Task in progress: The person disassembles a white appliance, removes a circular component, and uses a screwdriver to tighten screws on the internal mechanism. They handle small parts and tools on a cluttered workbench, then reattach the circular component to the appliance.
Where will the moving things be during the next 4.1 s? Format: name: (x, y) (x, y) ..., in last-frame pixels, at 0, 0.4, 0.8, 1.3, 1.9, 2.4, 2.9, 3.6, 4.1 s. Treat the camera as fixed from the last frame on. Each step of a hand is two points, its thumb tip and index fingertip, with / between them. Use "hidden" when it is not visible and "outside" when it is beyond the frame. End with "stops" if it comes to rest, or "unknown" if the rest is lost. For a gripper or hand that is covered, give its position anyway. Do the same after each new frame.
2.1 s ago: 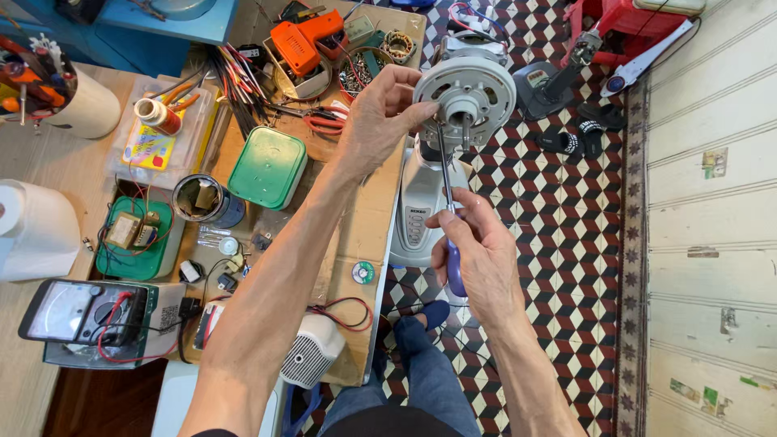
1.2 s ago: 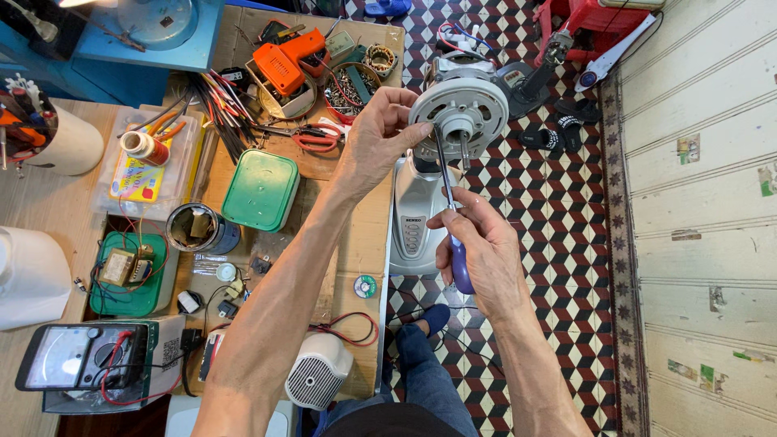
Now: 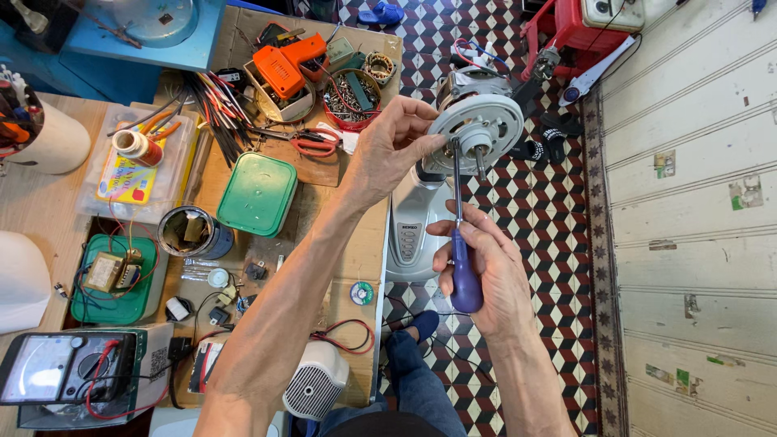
purple-handled screwdriver: (459, 233) (461, 228) (456, 225) (454, 220) (457, 211) (453, 207) (453, 210) (449, 209) (442, 210)
left hand: (438, 140)/(433, 117) (440, 135)/(436, 112) (436, 129)/(432, 110) stops
right hand: (468, 226)/(449, 206) (469, 221)/(450, 202) (468, 218)/(449, 197) (460, 189)/(447, 199) (458, 168)/(443, 178) (452, 156)/(438, 170) (458, 153)/(440, 165) (461, 154)/(441, 162) (454, 152)/(432, 159)

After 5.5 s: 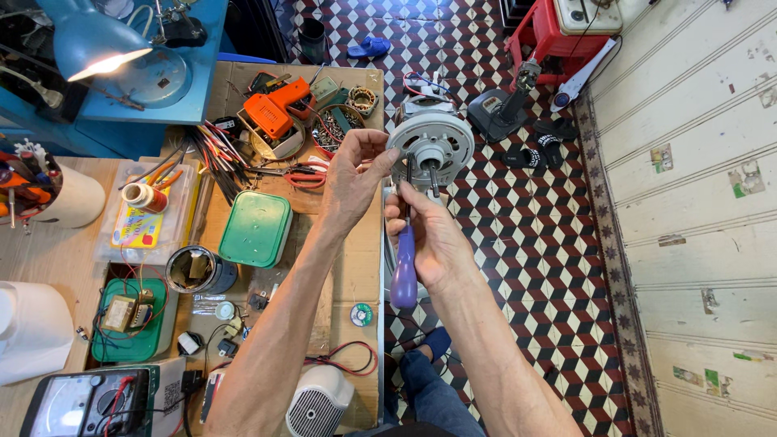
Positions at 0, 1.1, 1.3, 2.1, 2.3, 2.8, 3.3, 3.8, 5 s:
purple-handled screwdriver: (407, 233) outside outside outside outside outside outside outside outside
left hand: (396, 153)/(385, 139) outside outside outside outside outside outside outside outside
right hand: (408, 181)/(396, 188) outside outside outside outside outside outside outside outside

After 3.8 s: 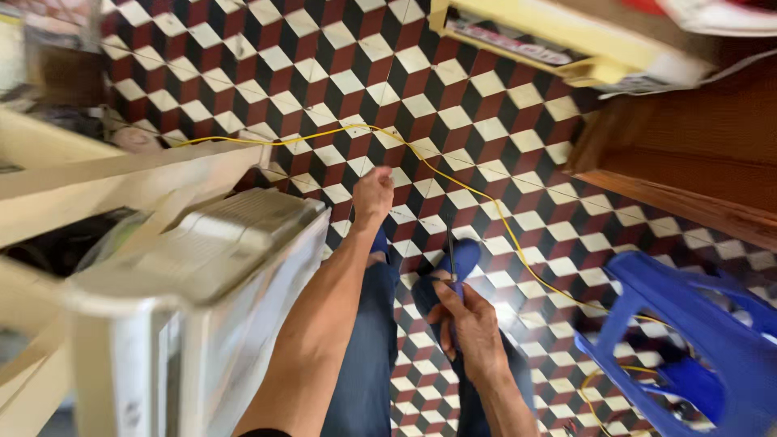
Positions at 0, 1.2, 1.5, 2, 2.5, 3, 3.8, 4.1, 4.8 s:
purple-handled screwdriver: (455, 285) (442, 233) (460, 251) outside outside outside outside outside outside
left hand: (391, 174)/(389, 166) (388, 146)/(386, 144) (429, 212)/(419, 220) (516, 385)/(501, 380) outside outside outside outside outside
right hand: (441, 285)/(433, 292) (429, 231)/(425, 242) (449, 254)/(442, 260) outside outside outside outside outside outside

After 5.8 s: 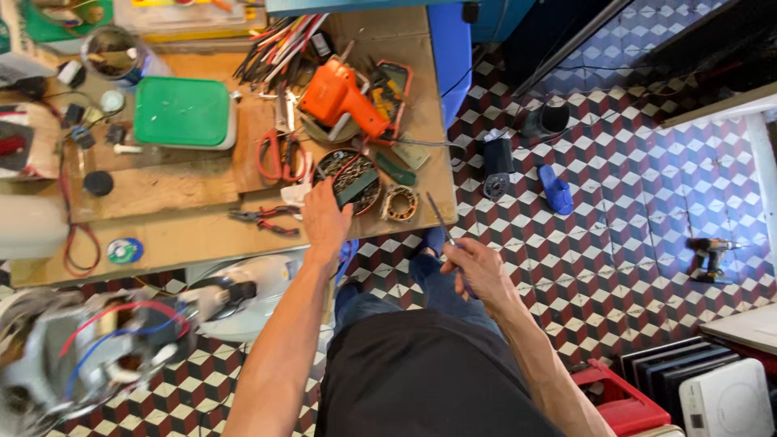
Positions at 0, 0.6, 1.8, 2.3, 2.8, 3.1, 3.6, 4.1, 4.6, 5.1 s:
purple-handled screwdriver: (449, 239) (470, 204) (462, 202) (443, 206) (435, 207) (431, 208) (431, 208) (431, 211) (428, 208) (426, 205)
left hand: (351, 206)/(328, 177) (356, 195)/(346, 179) (348, 188)/(344, 180) (355, 199)/(344, 191) (354, 178)/(345, 172) (349, 182)/(341, 177) (353, 177)/(346, 172) (355, 171)/(349, 171) stops
right hand: (448, 245)/(443, 249) (465, 211)/(466, 215) (447, 209)/(453, 222) (429, 210)/(434, 221) (425, 214)/(427, 224) (421, 216)/(424, 226) (421, 215)/(423, 225) (422, 218)/(426, 227) (421, 217)/(423, 226) (418, 214)/(421, 222)

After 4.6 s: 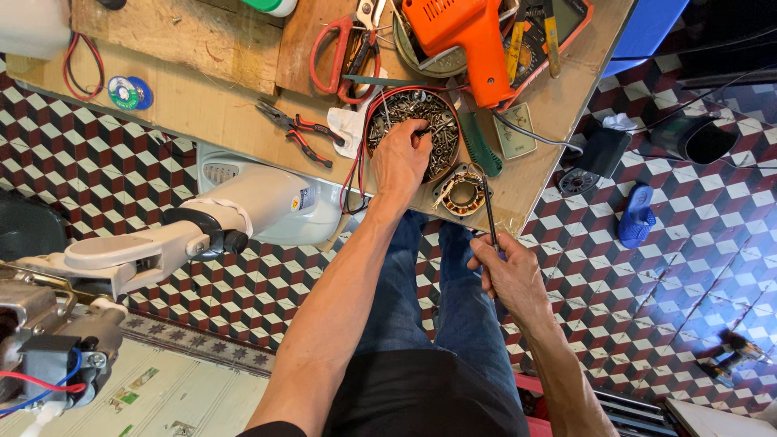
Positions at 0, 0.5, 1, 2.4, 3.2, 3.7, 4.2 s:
purple-handled screwdriver: (493, 237) (492, 232) (493, 232) (414, 176) (428, 168) (447, 182) (463, 191)
left hand: (428, 136)/(424, 124) (433, 134)/(421, 124) (425, 136)/(413, 132) (375, 157)/(383, 152) (386, 165)/(390, 143) (400, 171)/(400, 150) (399, 123)/(391, 112)
right hand: (478, 243)/(474, 251) (476, 239)/(473, 246) (478, 237)/(473, 245) (404, 160)/(391, 171) (412, 154)/(405, 163) (428, 175)/(425, 180) (440, 192)/(441, 189)

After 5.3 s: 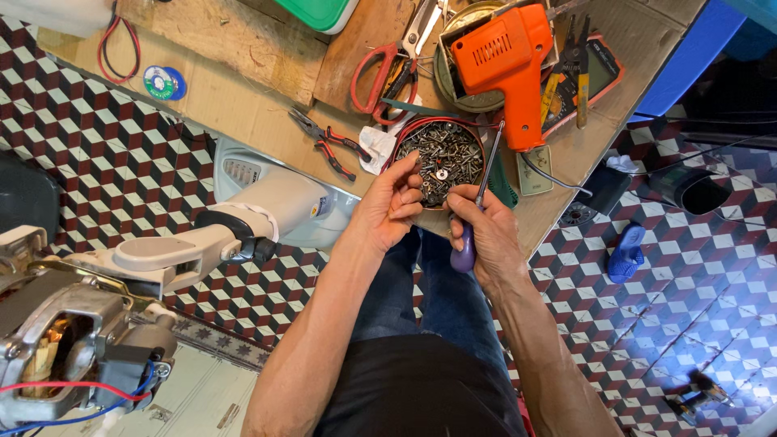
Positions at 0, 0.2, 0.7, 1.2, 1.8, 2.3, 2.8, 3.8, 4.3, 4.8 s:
purple-handled screwdriver: (477, 204) (473, 204) (462, 225) (470, 227) (487, 230) (487, 230) (487, 233) (496, 247) stops
left hand: (411, 154)/(414, 166) (418, 166)/(419, 177) (435, 212)/(435, 204) (422, 166)/(424, 156) (421, 172)/(419, 144) (405, 189)/(403, 180) (410, 190)/(404, 172) (453, 191)/(440, 120) (436, 163)/(429, 117) (423, 184)/(423, 173)
right hand: (455, 198)/(453, 193) (455, 195)/(448, 193) (456, 211)/(447, 218) (459, 214)/(452, 219) (476, 218)/(469, 222) (477, 218)/(469, 221) (475, 222)/(468, 225) (488, 234)/(481, 236) stops

